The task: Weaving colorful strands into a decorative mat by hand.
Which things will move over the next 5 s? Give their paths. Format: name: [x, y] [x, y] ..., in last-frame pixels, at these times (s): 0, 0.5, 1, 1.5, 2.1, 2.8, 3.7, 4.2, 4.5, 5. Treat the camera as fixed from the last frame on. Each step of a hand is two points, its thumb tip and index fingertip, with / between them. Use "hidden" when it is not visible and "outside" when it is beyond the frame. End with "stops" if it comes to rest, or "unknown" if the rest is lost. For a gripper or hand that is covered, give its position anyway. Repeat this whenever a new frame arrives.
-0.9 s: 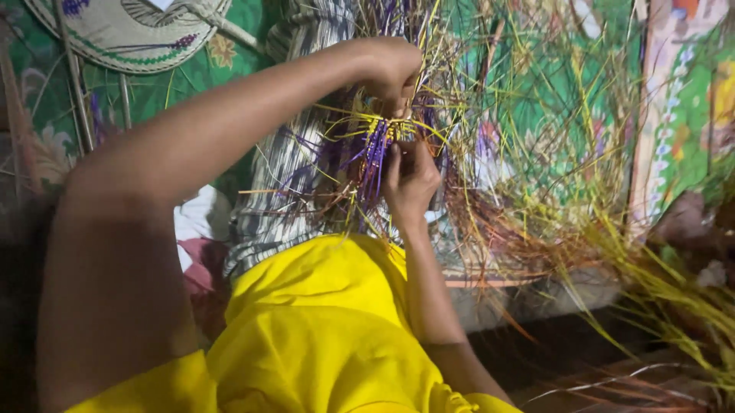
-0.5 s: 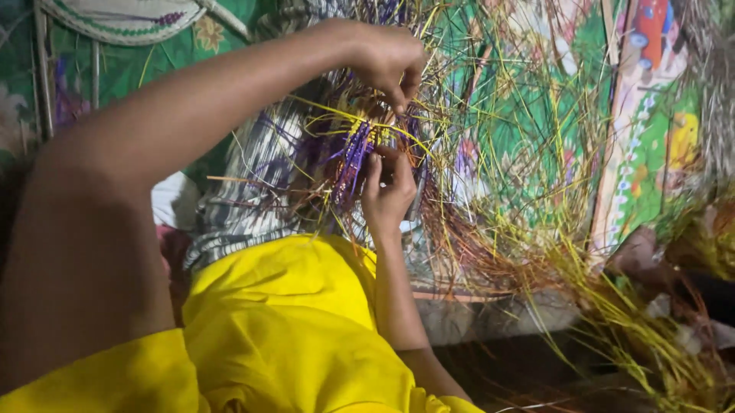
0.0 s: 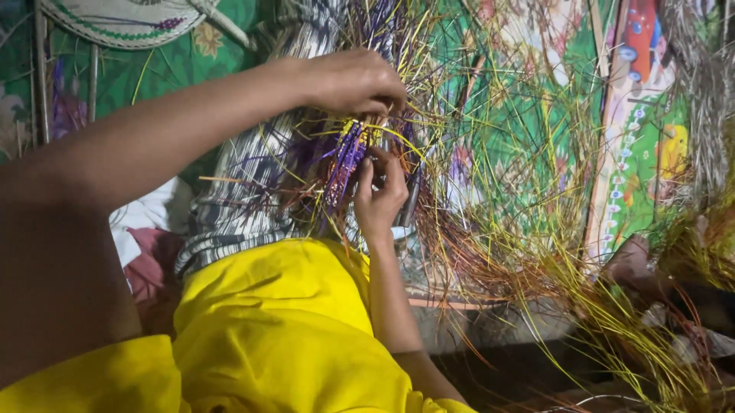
left hand: [381, 111]/[391, 110] [376, 105]/[365, 103] [370, 115]/[366, 114] [383, 106]/[387, 107] [385, 112]/[367, 104] [369, 105]/[358, 108] [368, 109]/[362, 107] [365, 115]/[361, 113] [365, 106]/[362, 107] [367, 117]/[364, 111]

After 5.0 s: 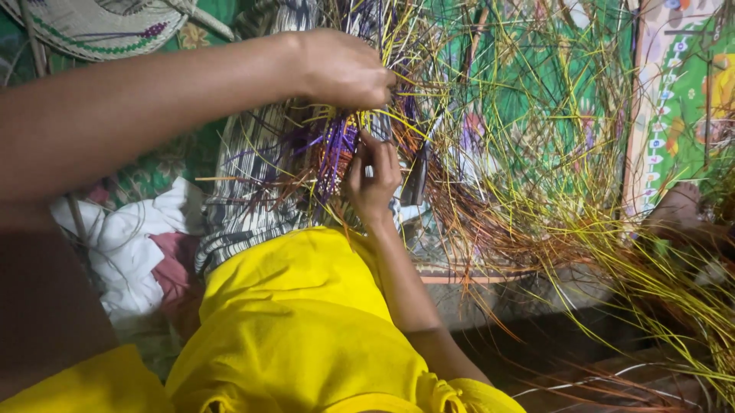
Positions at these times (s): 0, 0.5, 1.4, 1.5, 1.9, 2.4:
purple, yellow and orange woven piece: [342, 141] [341, 139] [337, 138] [337, 136] [329, 132] [328, 130]
left hand: [350, 99]/[346, 94] [359, 90]/[343, 93] [344, 84]/[349, 83] [352, 89]/[358, 80] [353, 89]/[363, 84] [345, 84]/[349, 64]
right hand: [362, 149]/[363, 129] [361, 150]/[362, 129] [358, 149]/[359, 127] [361, 147]/[358, 129] [345, 149]/[351, 120] [344, 147]/[349, 122]

